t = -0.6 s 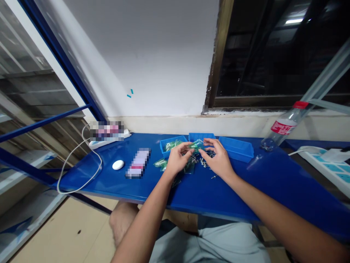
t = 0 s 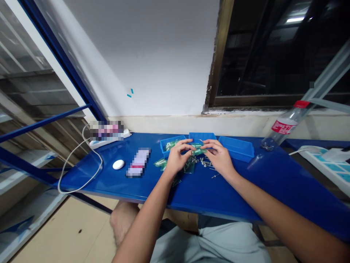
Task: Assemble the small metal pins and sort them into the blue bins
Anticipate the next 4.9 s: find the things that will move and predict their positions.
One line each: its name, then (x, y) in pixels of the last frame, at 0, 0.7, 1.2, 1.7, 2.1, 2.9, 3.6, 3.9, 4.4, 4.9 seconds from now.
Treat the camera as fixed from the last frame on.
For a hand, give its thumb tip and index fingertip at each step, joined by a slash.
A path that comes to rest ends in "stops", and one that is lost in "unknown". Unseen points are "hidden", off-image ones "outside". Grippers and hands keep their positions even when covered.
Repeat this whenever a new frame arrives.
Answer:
small green plastic bag: (197, 150) (196, 148) (196, 149) (199, 147) (190, 148) (179, 144) (176, 145) stops
small green plastic bag: (189, 167) (189, 167) (189, 167) (189, 167) (189, 167) (187, 167) (195, 152) (196, 151) (197, 150) (194, 149)
left hand: (193, 151)/(196, 151) (198, 151)/(199, 152) (194, 151)/(194, 145) (194, 151)/(197, 150) (192, 148)/(196, 144) (179, 146)/(181, 143) (196, 153)/(198, 147) (196, 152)/(197, 143) (199, 154)/(199, 142) (197, 153)/(197, 146)
right hand: (203, 150)/(202, 150) (203, 149)/(201, 145) (201, 150)/(200, 146) (205, 148)/(202, 150) (202, 150)/(199, 151) (188, 177)/(185, 166) (197, 155)/(197, 149) (199, 151)/(202, 144) (201, 148)/(203, 145) (201, 147)/(199, 147)

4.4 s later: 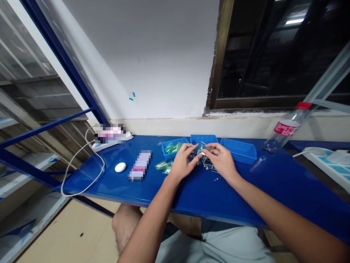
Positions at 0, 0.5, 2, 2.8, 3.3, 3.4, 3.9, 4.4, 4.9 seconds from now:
small green plastic bag: (200, 152) (197, 152) (200, 148) (198, 152) (200, 151) (200, 152) (197, 153) (196, 154) (191, 149)
left hand: (201, 156)/(201, 145) (199, 156)/(199, 148) (198, 153)/(195, 146) (197, 153)/(198, 147) (193, 154)/(199, 154) (195, 154)/(200, 154) (199, 155)/(199, 156) (193, 153)/(195, 151) (190, 149)/(189, 146)

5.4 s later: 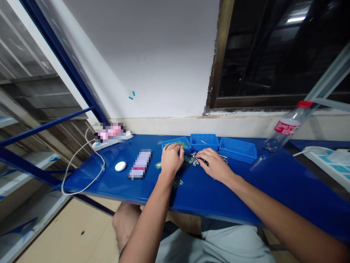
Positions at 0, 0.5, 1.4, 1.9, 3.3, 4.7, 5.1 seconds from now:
small metal pin: hidden hidden (197, 153) (198, 152) (198, 154) (227, 146) hidden
left hand: (183, 148)/(185, 149) (190, 150)/(193, 149) (196, 155)/(200, 152) (199, 155)/(200, 146) (199, 155)/(201, 154) (214, 177)/(214, 162) (207, 168)/(209, 166)
right hand: (199, 160)/(194, 159) (198, 157)/(193, 157) (199, 153)/(200, 152) (202, 154)/(198, 152) (200, 155)/(198, 154) (229, 147)/(227, 149) (226, 143)/(226, 145)

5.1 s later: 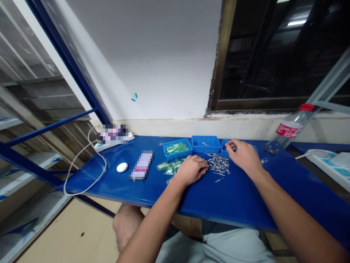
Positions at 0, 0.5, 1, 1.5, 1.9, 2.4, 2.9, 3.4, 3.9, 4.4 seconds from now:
left hand: (208, 170)/(211, 168) (200, 157)/(202, 154) (202, 161)/(203, 154) (203, 159)/(203, 148) (205, 157)/(207, 157) (201, 160)/(203, 158) (201, 160)/(203, 159) (204, 159)/(206, 158) (201, 161)/(202, 160) (200, 160)/(202, 159)
right hand: (227, 145)/(227, 147) (212, 152)/(208, 153) (203, 158)/(203, 157) (207, 157)/(202, 153) (206, 158)/(202, 158) stops

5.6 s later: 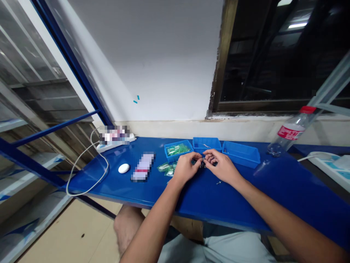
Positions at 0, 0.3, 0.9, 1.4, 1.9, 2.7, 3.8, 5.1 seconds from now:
small metal pin: (203, 159) (205, 158) (203, 158) (226, 150) hidden hidden hidden hidden
left hand: (201, 160)/(204, 159) (205, 159)/(207, 161) (201, 161)/(205, 158) (204, 169)/(206, 164) (201, 162)/(204, 161) (204, 159)/(203, 154) (201, 161)/(204, 158) (202, 157)/(203, 156)
right hand: (206, 161)/(203, 156) (207, 159)/(204, 158) (205, 161)/(203, 157) (227, 151)/(226, 153) (217, 152)/(215, 153) (207, 160)/(204, 157) stops

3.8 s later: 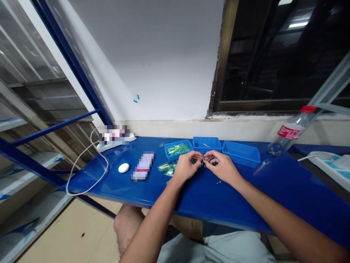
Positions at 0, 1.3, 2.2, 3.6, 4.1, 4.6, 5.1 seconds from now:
small metal pin: (203, 159) (202, 157) (205, 158) (206, 157) (209, 151) (209, 154) (208, 155)
left hand: (201, 161)/(204, 158) (202, 157)/(204, 155) (203, 160)/(205, 152) (206, 158)/(208, 152) (209, 152)/(211, 149) (208, 157)/(212, 150) (208, 157)/(210, 155)
right hand: (205, 162)/(204, 158) (206, 159)/(203, 158) (207, 160)/(206, 156) (206, 165)/(204, 166) (210, 155)/(211, 152) (211, 158)/(209, 153) (211, 157)/(208, 156)

